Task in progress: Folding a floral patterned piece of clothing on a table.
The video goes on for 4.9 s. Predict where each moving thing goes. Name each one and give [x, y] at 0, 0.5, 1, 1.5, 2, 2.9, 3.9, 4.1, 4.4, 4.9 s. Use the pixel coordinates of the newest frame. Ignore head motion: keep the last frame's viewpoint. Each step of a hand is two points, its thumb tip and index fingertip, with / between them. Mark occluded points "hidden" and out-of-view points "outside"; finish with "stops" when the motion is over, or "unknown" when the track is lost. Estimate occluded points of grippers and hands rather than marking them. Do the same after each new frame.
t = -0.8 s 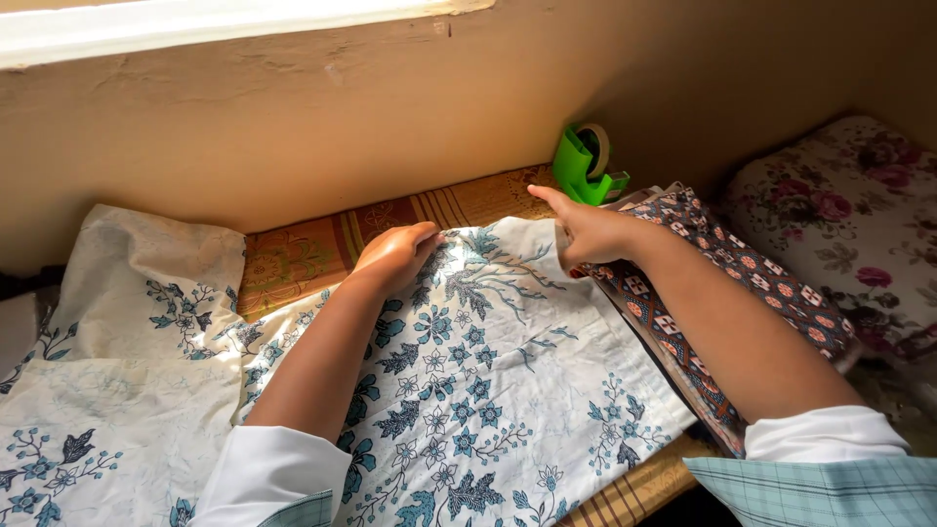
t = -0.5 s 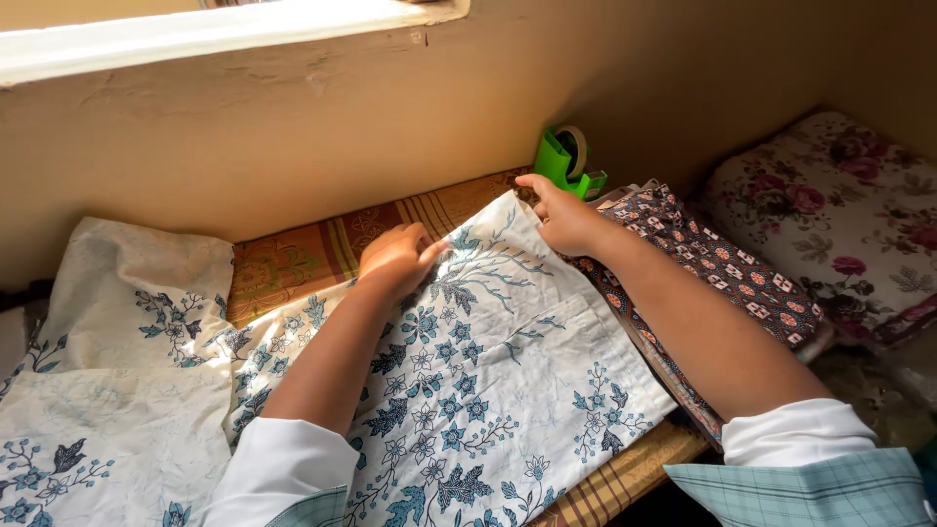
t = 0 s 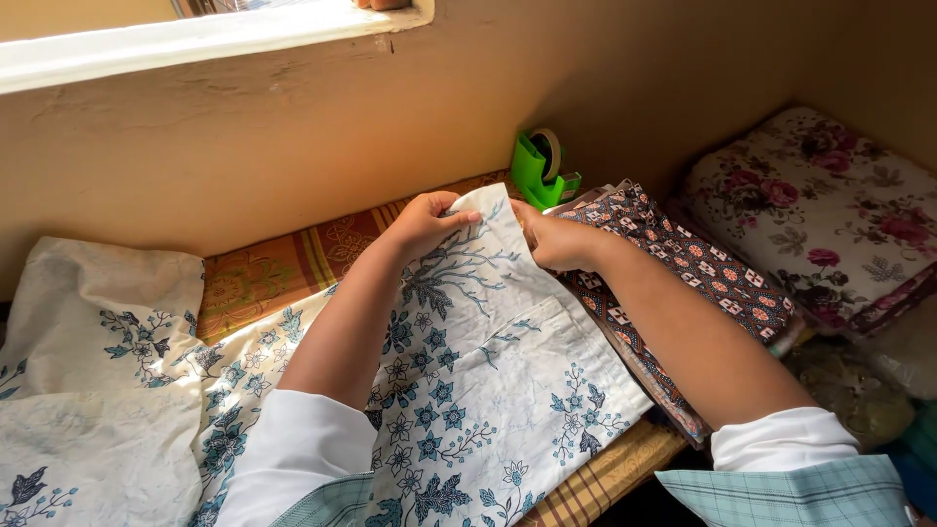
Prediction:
white shirt with blue floral print: [384, 384] [393, 385] [396, 390] [389, 403] [296, 443] [283, 422] [242, 484] [254, 513] [263, 492] [270, 483]
left hand: [477, 220]/[469, 222] [482, 218]/[475, 216] [482, 234]/[469, 237] [473, 250]/[461, 236] [357, 280]/[348, 286] [348, 463]/[313, 391] [334, 481]/[305, 405] [234, 378]/[230, 348] [216, 355]/[196, 345] [201, 342]/[172, 335]
right hand: [508, 269]/[501, 202] [528, 299]/[517, 280] [582, 311]/[555, 288] [589, 361]/[581, 304] [579, 360]/[581, 315] [361, 352]/[361, 309] [339, 432]/[331, 361] [339, 432]/[329, 364] [347, 423]/[329, 360] [350, 420]/[331, 360]

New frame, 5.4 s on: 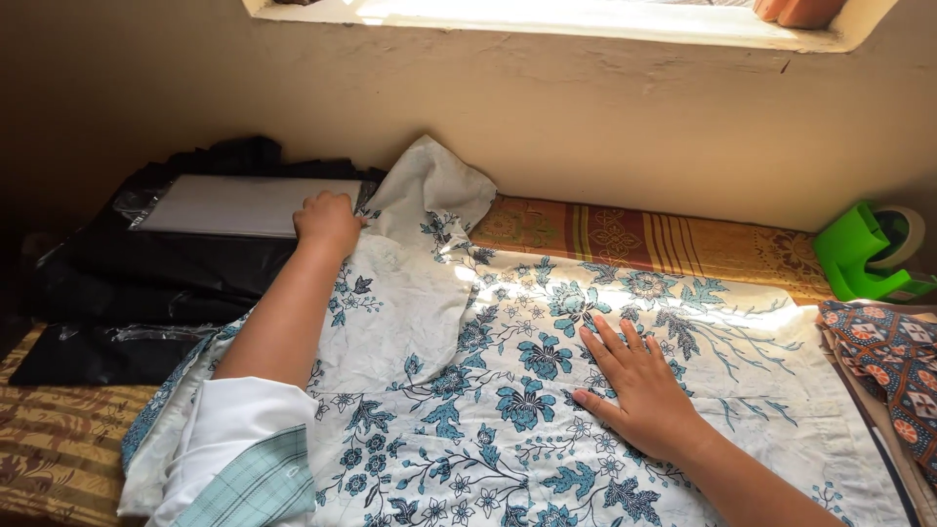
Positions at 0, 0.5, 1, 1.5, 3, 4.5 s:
white shirt with blue floral print: [483, 392] [484, 391] [486, 385] [495, 389] [490, 370] [480, 347]
left hand: [361, 218]/[340, 212] [347, 203]/[331, 209] [314, 232]/[303, 237] [307, 240]/[291, 257] [482, 323]/[467, 280] [412, 450]/[429, 430]
right hand: [575, 394]/[582, 332] [576, 393]/[582, 330] [575, 392]/[582, 331] [738, 282]/[760, 283] [577, 349]/[591, 305] [799, 415]/[813, 394]

